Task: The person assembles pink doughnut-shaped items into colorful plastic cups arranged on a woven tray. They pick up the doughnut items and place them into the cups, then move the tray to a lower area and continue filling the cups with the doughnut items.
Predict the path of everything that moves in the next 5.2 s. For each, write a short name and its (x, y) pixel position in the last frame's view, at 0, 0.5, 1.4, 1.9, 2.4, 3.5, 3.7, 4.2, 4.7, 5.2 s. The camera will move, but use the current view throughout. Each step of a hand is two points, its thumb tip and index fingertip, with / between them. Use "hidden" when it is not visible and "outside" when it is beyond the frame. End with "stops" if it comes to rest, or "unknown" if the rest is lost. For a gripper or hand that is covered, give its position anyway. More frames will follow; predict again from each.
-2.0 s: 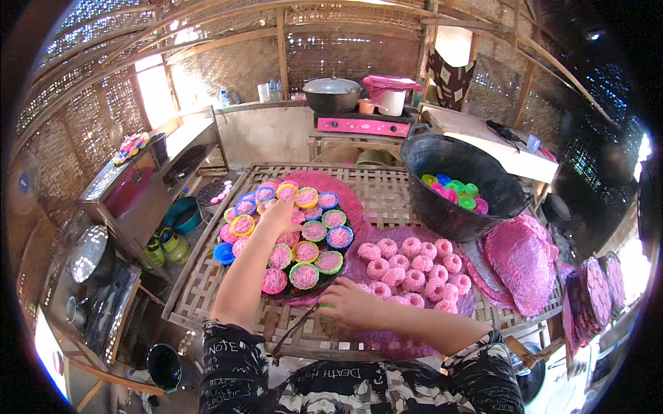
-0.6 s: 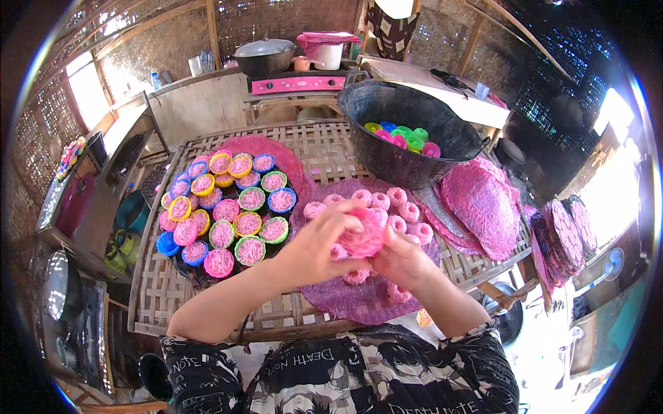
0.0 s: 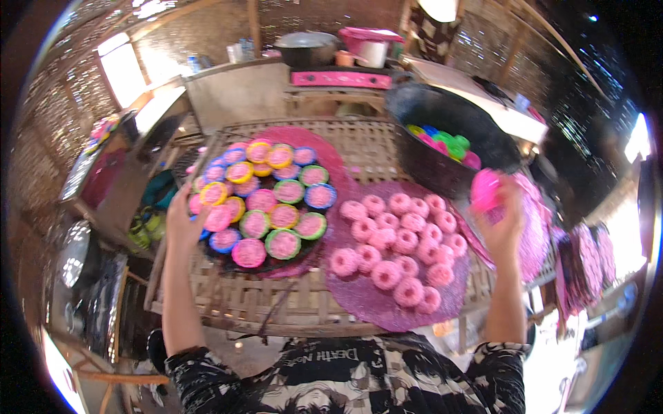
yellow plastic cup: (213, 194) (213, 194) (335, 191) (385, 289) (398, 291) hidden hidden hidden hidden hidden
pink plastic cup: (218, 218) (220, 222) (207, 201) (284, 253) (362, 295) (366, 297) (367, 294) (383, 259) hidden hidden
blue plastic cup: (198, 226) (198, 226) (198, 226) (198, 226) (198, 226) (198, 226) (202, 229) (199, 222) (343, 180) (489, 134)
left hand: (209, 207)/(189, 184) (214, 233)/(180, 205) (185, 213)/(188, 187) (355, 302)/(384, 262) (367, 308)/(389, 267) (266, 279)/(245, 239) (193, 243)/(165, 214) (189, 238)/(166, 210) (346, 215)/(334, 141) (265, 172)/(247, 150)
right hand: (471, 212)/(491, 196) (236, 196)/(237, 179) (342, 194)/(338, 198) (403, 308)/(407, 298) (424, 303)/(426, 296) (349, 337)/(351, 315) (341, 331)/(345, 305) (363, 289)/(379, 270) (369, 190)/(362, 175) (509, 147)/(501, 144)

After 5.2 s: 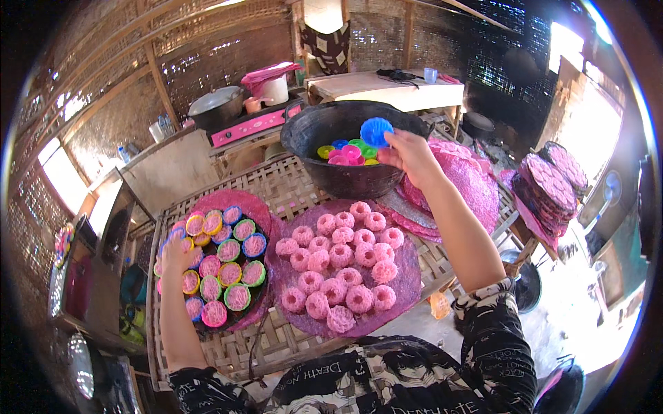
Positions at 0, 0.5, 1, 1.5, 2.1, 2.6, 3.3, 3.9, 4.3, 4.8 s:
blue plastic cup: (376, 131) (382, 160) (382, 160) (382, 160) (382, 160) (382, 160) hidden hidden hidden hidden
yellow plastic cup: (186, 245) (188, 247) (250, 231) (388, 239) (412, 219) hidden hidden hidden hidden hidden
yellow plastic cup: (195, 225) (195, 225) (195, 225) (195, 225) (204, 222) (268, 212) (351, 170) hidden hidden hidden
yellow plastic cup: (212, 223) (212, 223) (212, 223) (212, 223) (212, 223) (212, 223) (212, 223) (188, 235) (199, 235) (292, 232)
blue plastic cup: (178, 239) (178, 239) (178, 239) (178, 239) (178, 239) (178, 239) (178, 239) (178, 239) (180, 231) (240, 271)
left hand: (198, 249)/(178, 235) (196, 249)/(174, 240) (251, 256)/(227, 215) (279, 236)/(259, 185) (223, 237)/(209, 211) (270, 231)/(256, 196) (180, 236)/(159, 230) (179, 252)/(159, 235) (180, 242)/(164, 227) (235, 284)/(227, 259)
right hand: (384, 140)/(380, 140) (327, 214)/(326, 203) (296, 241)/(288, 241) (397, 243)/(380, 224) (396, 236)/(405, 201) (307, 217)/(308, 199) (345, 195)/(353, 168) (182, 251)/(173, 230) (192, 250)/(183, 224) (264, 250)/(271, 224)

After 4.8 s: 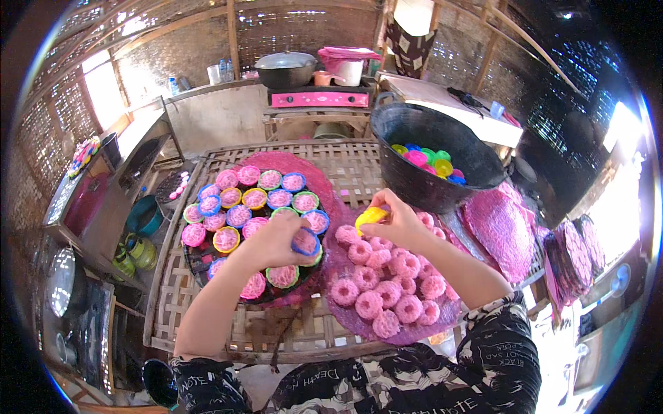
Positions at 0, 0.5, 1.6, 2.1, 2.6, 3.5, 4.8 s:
yellow plastic cup: (371, 217) (463, 199) hidden hidden hidden hidden hidden
blue plastic cup: (305, 242) (364, 265) (502, 174) (485, 184) (485, 184) hidden hidden
green plastic cup: (310, 256) (310, 256) (310, 256) (304, 249) (447, 205) hidden hidden
green plastic cup: (282, 274) (282, 274) (282, 274) (285, 276) (287, 269) (383, 183) (399, 169)
left hand: (308, 257)/(305, 226) (352, 281)/(375, 251) (287, 256)/(286, 224) (304, 303)/(286, 268) (309, 294)/(297, 254) (409, 197)/(383, 175) (432, 172)/(408, 171)
right hand: (361, 229)/(371, 204) (437, 206)/(458, 190) (494, 172)/(497, 159) (312, 274)/(295, 246) (448, 212)/(459, 197) (494, 165)/(511, 147) (547, 248)/(550, 239)

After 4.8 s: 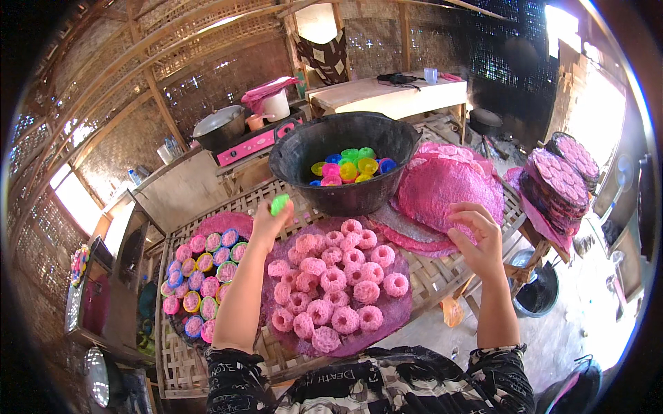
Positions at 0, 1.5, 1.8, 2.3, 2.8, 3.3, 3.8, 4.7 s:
large black plastic tub: (344, 162) (344, 162) (344, 162) (344, 162) (344, 162) (344, 162) (353, 165) (112, 184)
green plastic cup: (279, 204) (339, 186) (339, 186) (339, 186) (339, 186) hidden hidden hidden
blue plastic cup: hidden (238, 272) (267, 281) (261, 287) (301, 290) (333, 187) hidden hidden
left hand: (293, 200)/(281, 205) (242, 289)/(242, 263) (267, 282)/(271, 256) (261, 304)/(274, 267) (306, 306)/(309, 269) (336, 180)/(300, 138) (197, 381)/(164, 361) unknown
right hand: (449, 231)/(452, 218) (401, 280)/(399, 271) (374, 294)/(371, 286) (390, 293)/(385, 287) (395, 281)/(389, 276) (423, 190)/(423, 183) (431, 149)/(421, 161) (107, 249)/(110, 243)

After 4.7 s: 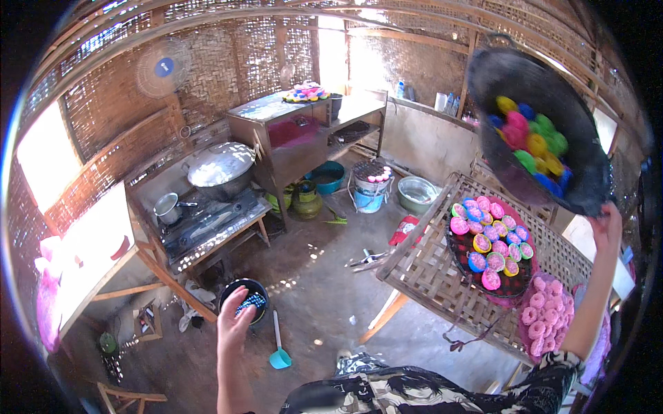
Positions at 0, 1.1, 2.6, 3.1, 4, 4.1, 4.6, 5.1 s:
large black plastic tub: (539, 129) (296, 175) (324, 164) (354, 148) (346, 181) (345, 187) (352, 203) (382, 186)
left hand: (252, 309)/(243, 291) (267, 212)/(270, 215) (327, 176)/(327, 180) (367, 160)/(366, 160) (360, 192)/(359, 193) (359, 199)/(358, 199) (363, 214)/(363, 214) (389, 186)/(389, 187)
right hand: (605, 204)/(602, 202) (322, 164)/(331, 171) (404, 156)/(405, 159) (401, 136)/(400, 138) (389, 176)/(389, 177) (388, 183)/(388, 184) (402, 194)/(400, 194) (409, 193)/(409, 192)

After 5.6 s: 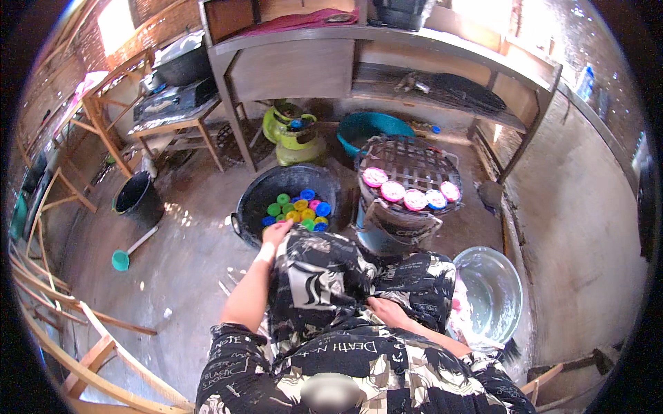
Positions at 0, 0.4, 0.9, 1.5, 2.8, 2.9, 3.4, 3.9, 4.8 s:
large black plastic tub: (288, 207) (285, 207) (271, 210) (247, 229) stops
stack of colorful plastic cups: hidden hidden hidden (256, 248) (255, 235) (262, 248) (264, 234) (271, 229) (281, 172)
left hand: (295, 223)/(293, 229) (302, 255)/(295, 257) (251, 249)/(247, 248) (259, 275)/(262, 286) (260, 241)/(252, 244) (271, 254)/(267, 250) (265, 238)/(261, 240) (269, 233)/(262, 234) (275, 181)/(278, 175)
right hand: (366, 310)/(372, 305) (372, 304)/(372, 300) (418, 234)/(421, 225) (428, 215)/(422, 215) (401, 223)/(393, 225) (401, 224)/(392, 229) (416, 243)/(403, 250) (418, 242)/(404, 250) (451, 184)/(455, 181)

